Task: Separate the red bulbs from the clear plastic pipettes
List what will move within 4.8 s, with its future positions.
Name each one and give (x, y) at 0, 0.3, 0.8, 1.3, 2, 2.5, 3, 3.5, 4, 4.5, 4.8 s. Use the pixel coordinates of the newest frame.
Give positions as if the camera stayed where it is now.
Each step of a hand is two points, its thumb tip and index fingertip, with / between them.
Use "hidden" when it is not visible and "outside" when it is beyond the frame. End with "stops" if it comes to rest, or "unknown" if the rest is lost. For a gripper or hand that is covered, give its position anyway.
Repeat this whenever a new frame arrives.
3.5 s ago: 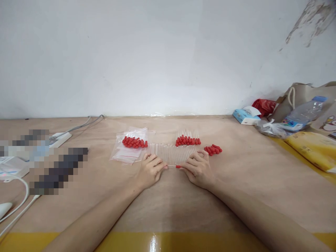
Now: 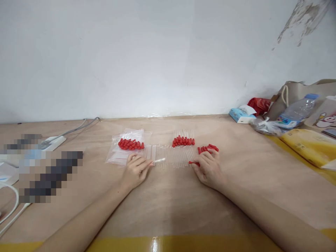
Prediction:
red rubber bulb: (192, 162) (196, 147) (202, 148) (199, 150) hidden hidden hidden hidden hidden hidden hidden
clear pipette tube: (158, 161) (158, 148) (159, 152) hidden hidden hidden hidden hidden hidden hidden hidden
red rubber bulb: hidden hidden hidden hidden hidden hidden (182, 164) (180, 166) (181, 167) (205, 139) (209, 140)
clear pipette tube: hidden hidden hidden hidden hidden (181, 131) (174, 164) (173, 167) (173, 167) (162, 147) (164, 149)
left hand: (153, 165)/(157, 163) (150, 156)/(157, 148) (161, 161)/(163, 157) (162, 165)/(165, 154) (158, 160)/(161, 151) (158, 161)/(161, 151) (171, 167)/(174, 163) (171, 167)/(171, 167) (169, 167)/(170, 168) (157, 156)/(164, 147) (161, 155)/(166, 152)
right hand: (193, 164)/(191, 164) (202, 152)/(195, 146) (203, 149)/(203, 149) (203, 150)/(201, 150) (178, 136)/(182, 140) (186, 131)/(186, 135) (188, 164)/(186, 164) (183, 167)/(183, 166) (184, 167)/(182, 169) (209, 145)/(205, 137) (211, 139)/(213, 136)

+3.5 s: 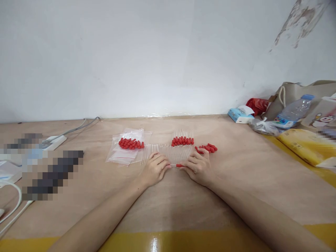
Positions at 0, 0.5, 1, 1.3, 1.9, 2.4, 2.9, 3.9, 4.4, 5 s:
red rubber bulb: (180, 165) (180, 166) (204, 139) (208, 140) (208, 139) hidden hidden hidden hidden hidden
clear pipette tube: (172, 166) (172, 166) (162, 146) (164, 148) hidden hidden hidden hidden hidden hidden
red rubber bulb: hidden hidden hidden hidden hidden hidden (188, 132) (179, 164) (186, 157) (207, 141)
clear pipette tube: hidden hidden hidden hidden hidden hidden (185, 122) (173, 164) (169, 158) (165, 148)
left hand: (170, 166)/(170, 166) (169, 166)/(169, 167) (157, 155)/(163, 146) (161, 154)/(165, 151) (169, 159)/(170, 154) (158, 152)/(158, 144) (158, 153)/(157, 144) (172, 165)/(176, 164) (164, 160)/(168, 157) (162, 154)/(166, 153)
right hand: (182, 165)/(182, 165) (184, 166)/(182, 168) (208, 144)/(204, 136) (210, 138)/(212, 136) (202, 137)/(203, 141) (188, 140)/(192, 142) (190, 134)/(191, 139) (185, 164)/(182, 164) (190, 159)/(186, 158) (208, 141)/(210, 142)

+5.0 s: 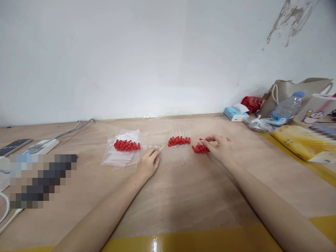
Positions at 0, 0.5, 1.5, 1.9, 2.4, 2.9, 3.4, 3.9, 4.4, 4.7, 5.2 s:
red rubber bulb: hidden hidden hidden (184, 136) (178, 162) (177, 163) (181, 160) (209, 133) (210, 142) (212, 142) hidden
clear pipette tube: hidden hidden hidden (176, 126) (171, 162) (170, 164) (167, 162) (161, 148) (166, 154) hidden hidden
left hand: (158, 155)/(162, 153) (165, 160)/(164, 153) (157, 157)/(159, 154) (157, 156)/(157, 147) (169, 164)/(172, 161) (168, 163)/(168, 165) (164, 162)/(164, 164) (157, 154)/(163, 145) (167, 159)/(166, 152) (169, 164)/(175, 155) (172, 169)/(173, 154)
right hand: (204, 140)/(207, 141) (204, 140)/(205, 143) (184, 138)/(185, 139) (185, 135)/(187, 139) (180, 161)/(177, 158) (182, 161)/(180, 163) (184, 161)/(183, 162) (212, 136)/(211, 132) (206, 140)/(209, 142) (210, 137)/(211, 142) (178, 141)/(178, 141)

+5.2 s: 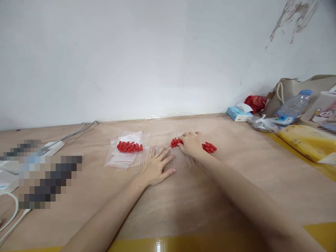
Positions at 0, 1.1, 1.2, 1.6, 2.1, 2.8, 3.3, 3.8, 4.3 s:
red rubber bulb: hidden (184, 163) (183, 164) (182, 166) (192, 158) (216, 138) (218, 142) hidden hidden
clear pipette tube: hidden (174, 163) (174, 164) (174, 166) (166, 158) (167, 153) hidden hidden hidden
left hand: (175, 171)/(176, 156) (170, 164)/(173, 161) (170, 164)/(173, 163) (169, 166)/(172, 166) (160, 161)/(165, 157) (168, 162)/(171, 159) (170, 163)/(171, 157) (167, 162)/(170, 156) (168, 167)/(171, 158)
right hand: (181, 142)/(180, 142) (185, 166)/(182, 161) (183, 166)/(181, 161) (183, 165)/(185, 166) (193, 159)/(189, 157) (216, 140)/(217, 140) (220, 139)/(216, 143) (194, 138)/(197, 140) unknown

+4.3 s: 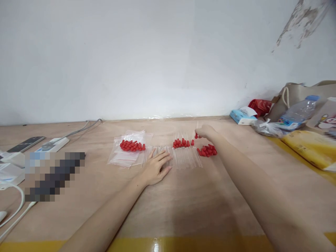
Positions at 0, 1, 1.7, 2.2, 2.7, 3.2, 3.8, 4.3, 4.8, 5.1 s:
red rubber bulb: hidden (184, 171) (218, 138) (218, 145) hidden hidden hidden hidden hidden hidden
clear pipette tube: hidden (177, 170) (168, 147) (171, 154) hidden hidden hidden hidden hidden hidden
red rubber bulb: (193, 143) (193, 143) (193, 143) (193, 143) (193, 144) (194, 141) (186, 168) (194, 163) (208, 154) (218, 143)
clear pipette tube: hidden (193, 135) (193, 135) (193, 135) (189, 135) (185, 134) (179, 167) (172, 162) (171, 150) (173, 156)
left hand: (170, 167)/(173, 158) (172, 170)/(175, 170) (162, 155)/(168, 147) (174, 161)/(176, 158) (173, 162)/(173, 158) (170, 160)/(169, 147) (178, 168)/(181, 166) (166, 162)/(171, 159) (168, 155)/(173, 153) (177, 162)/(177, 156)

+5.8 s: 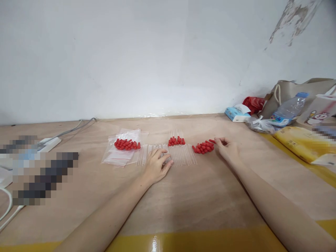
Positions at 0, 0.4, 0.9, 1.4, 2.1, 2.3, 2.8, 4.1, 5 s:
red rubber bulb: hidden hidden (181, 135) (181, 161) (180, 168) (193, 155) (219, 133) hidden hidden
clear pipette tube: hidden hidden (177, 129) (173, 161) (172, 168) (159, 159) (169, 145) hidden hidden
left hand: (172, 161)/(172, 157) (171, 161)/(171, 157) (169, 160)/(168, 148) (170, 162)/(173, 158) (168, 169)/(169, 169) (156, 163)/(159, 161) (166, 152)/(170, 153) (167, 161)/(167, 156) (170, 163)/(170, 164)
right hand: (215, 138)/(215, 143) (188, 135)/(190, 139) (182, 135)/(184, 139) (183, 163)/(181, 160) (183, 168)/(182, 169) (194, 159)/(192, 159) (219, 136)/(221, 134) (185, 141)/(187, 141) (183, 163)/(183, 163)

